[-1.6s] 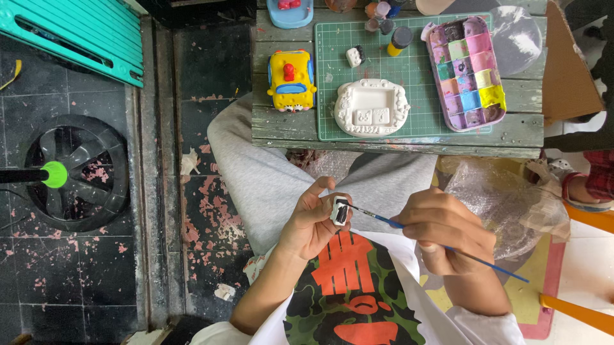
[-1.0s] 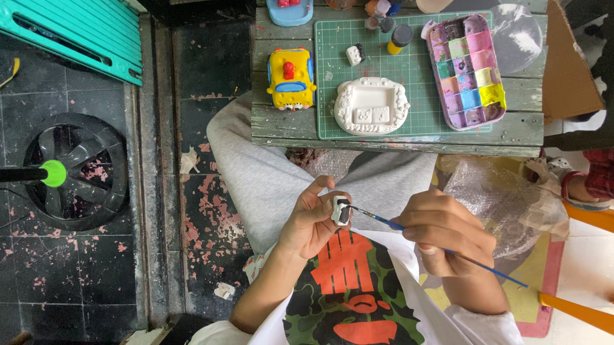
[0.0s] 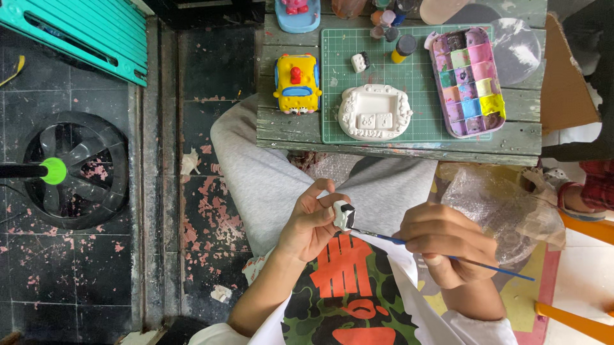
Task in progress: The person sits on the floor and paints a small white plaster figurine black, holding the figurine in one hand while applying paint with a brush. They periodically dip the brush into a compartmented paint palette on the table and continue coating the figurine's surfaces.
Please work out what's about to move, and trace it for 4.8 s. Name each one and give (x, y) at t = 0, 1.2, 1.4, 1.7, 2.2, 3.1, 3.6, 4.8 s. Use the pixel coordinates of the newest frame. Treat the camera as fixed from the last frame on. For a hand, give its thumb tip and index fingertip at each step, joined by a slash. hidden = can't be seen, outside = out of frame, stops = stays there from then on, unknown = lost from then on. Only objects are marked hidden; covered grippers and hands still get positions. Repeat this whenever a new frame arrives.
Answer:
small black-and-white plaster figurine: (343, 216) (342, 217) (342, 216) (343, 215) (349, 210) (351, 218) (353, 225) (352, 233)
thin blue paintbrush: (441, 253) (442, 255) (445, 251) (448, 250) (451, 245) (442, 242) (470, 259) (466, 272)
left hand: (329, 212)/(332, 188) (329, 211)/(332, 189) (329, 210)/(333, 189) (331, 210)/(334, 191) (335, 212)/(337, 195) (338, 216)/(341, 197) (338, 224)/(340, 198) (336, 227)/(338, 201)
right hand: (422, 248)/(413, 240) (420, 246)/(415, 241) (432, 245)/(420, 236) (436, 245)/(424, 232) (439, 241)/(429, 230) (434, 239)/(426, 231) (463, 261)/(448, 253) (443, 260)/(432, 252)

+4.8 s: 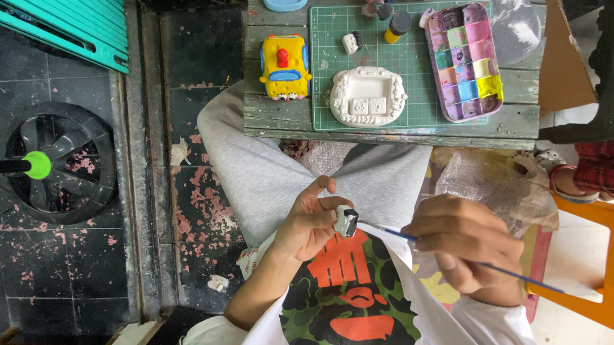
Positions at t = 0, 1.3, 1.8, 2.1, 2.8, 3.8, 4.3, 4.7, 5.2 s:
small black-and-white plaster figurine: (346, 220) (349, 219) (348, 221) (346, 221) (348, 221) (343, 223) (386, 169) (401, 166) (401, 171)
thin blue paintbrush: (460, 256) (458, 268) (459, 268) (466, 265) (466, 264) (467, 259) (524, 115) (511, 85) (510, 96)
left hand: (331, 215)/(332, 189) (334, 214)/(336, 187) (333, 213)/(335, 187) (333, 212)/(335, 187) (333, 217)/(334, 188) (329, 218)/(331, 187) (372, 167)/(368, 146) (389, 167)/(381, 146) (391, 171)/(381, 153)
right hand: (437, 245)/(426, 237) (429, 268)/(417, 254) (435, 266)/(421, 253) (444, 256)/(429, 248) (443, 262)/(428, 247) (447, 252)/(436, 241) (523, 107)/(515, 102) (507, 76)/(500, 77) (505, 84)/(493, 86)

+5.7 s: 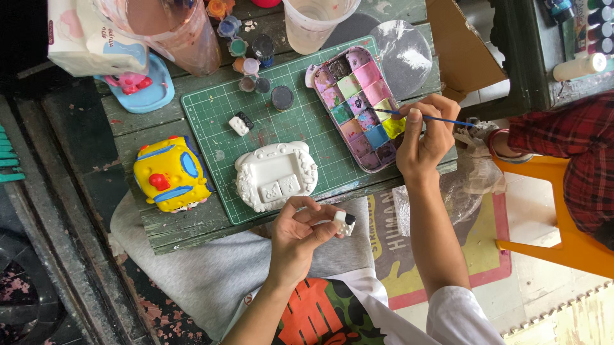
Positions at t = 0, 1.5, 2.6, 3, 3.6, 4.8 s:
small black-and-white plaster figurine: (344, 224) (306, 276) (303, 281) (303, 283) (301, 283) (306, 281)
thin blue paintbrush: (424, 117) (421, 328) (420, 336) (418, 330) (418, 331) outside
left hand: (333, 228)/(319, 208) (290, 283)/(275, 253) (289, 286)/(272, 259) (286, 288)/(272, 258) (285, 288)/(270, 258) (293, 290)/(269, 262)
right hand: (415, 107)/(403, 109) (417, 343)/(403, 308) (406, 344)/(394, 309) (405, 343)/(392, 305) (408, 339)/(398, 307) outside/(391, 327)

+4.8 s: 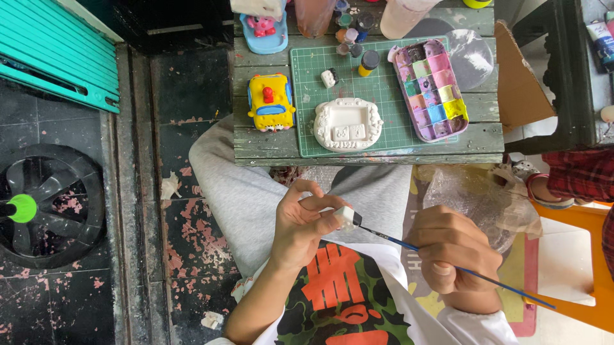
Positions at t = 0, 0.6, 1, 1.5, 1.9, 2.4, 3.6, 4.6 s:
small black-and-white plaster figurine: (348, 218) (349, 213) (350, 212) (349, 213) (349, 211) (346, 211) (349, 211) (345, 234)
thin blue paintbrush: (456, 266) (447, 269) (441, 266) (440, 267) (445, 264) (442, 261) (439, 263) (453, 242)
left hand: (336, 222)/(320, 195) (335, 217)/(322, 192) (337, 215)/(323, 191) (337, 217)/(323, 192) (336, 215)/(321, 191) (335, 215)/(320, 192) (338, 217)/(323, 193) (341, 233)/(329, 206)
right hand: (435, 255)/(425, 250) (425, 255)/(415, 248) (422, 253)/(413, 244) (418, 255)/(413, 246) (423, 246)/(416, 241) (419, 244)/(413, 241) (417, 251)/(410, 243) (444, 240)/(431, 236)

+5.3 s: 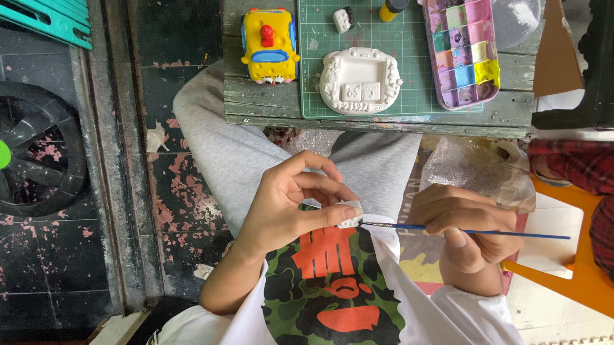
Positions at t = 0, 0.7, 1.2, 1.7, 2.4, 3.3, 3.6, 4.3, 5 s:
thin blue paintbrush: (464, 231) (464, 230) (465, 229) (467, 229) (461, 226) (462, 226) (462, 227) (468, 218) (455, 220)
right hand: (449, 228)/(436, 221) (447, 225)/(435, 220) (448, 222)/(434, 217) (452, 225)/(439, 219) (444, 220)/(432, 216) (444, 220)/(433, 217) (447, 220)/(435, 216) (452, 218)/(440, 211) (438, 215)/(428, 211)

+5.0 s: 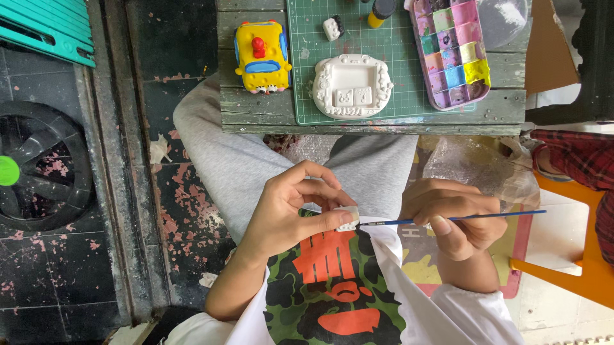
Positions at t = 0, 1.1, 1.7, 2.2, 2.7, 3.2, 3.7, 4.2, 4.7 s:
small black-and-white plaster figurine: (347, 218) (347, 219) (341, 193) (340, 197) (341, 203) (340, 204) stops
thin blue paintbrush: (451, 218) (462, 216) (476, 222) (447, 224) (436, 245) (431, 247) (426, 254) (414, 256) (415, 261)
left hand: (344, 218)/(335, 190) (345, 218)/(336, 190) (328, 190)/(319, 166) (330, 204)/(315, 181) (331, 214)/(314, 187) (331, 214)/(313, 187) (328, 211)/(310, 185) stops
right hand: (434, 215)/(424, 210) (445, 216)/(434, 210) (465, 219)/(457, 212) (457, 231)/(453, 226) (433, 238)/(427, 228) (428, 246)/(416, 233) (421, 250)/(412, 240) (409, 244)/(405, 238) (407, 246)/(398, 240)

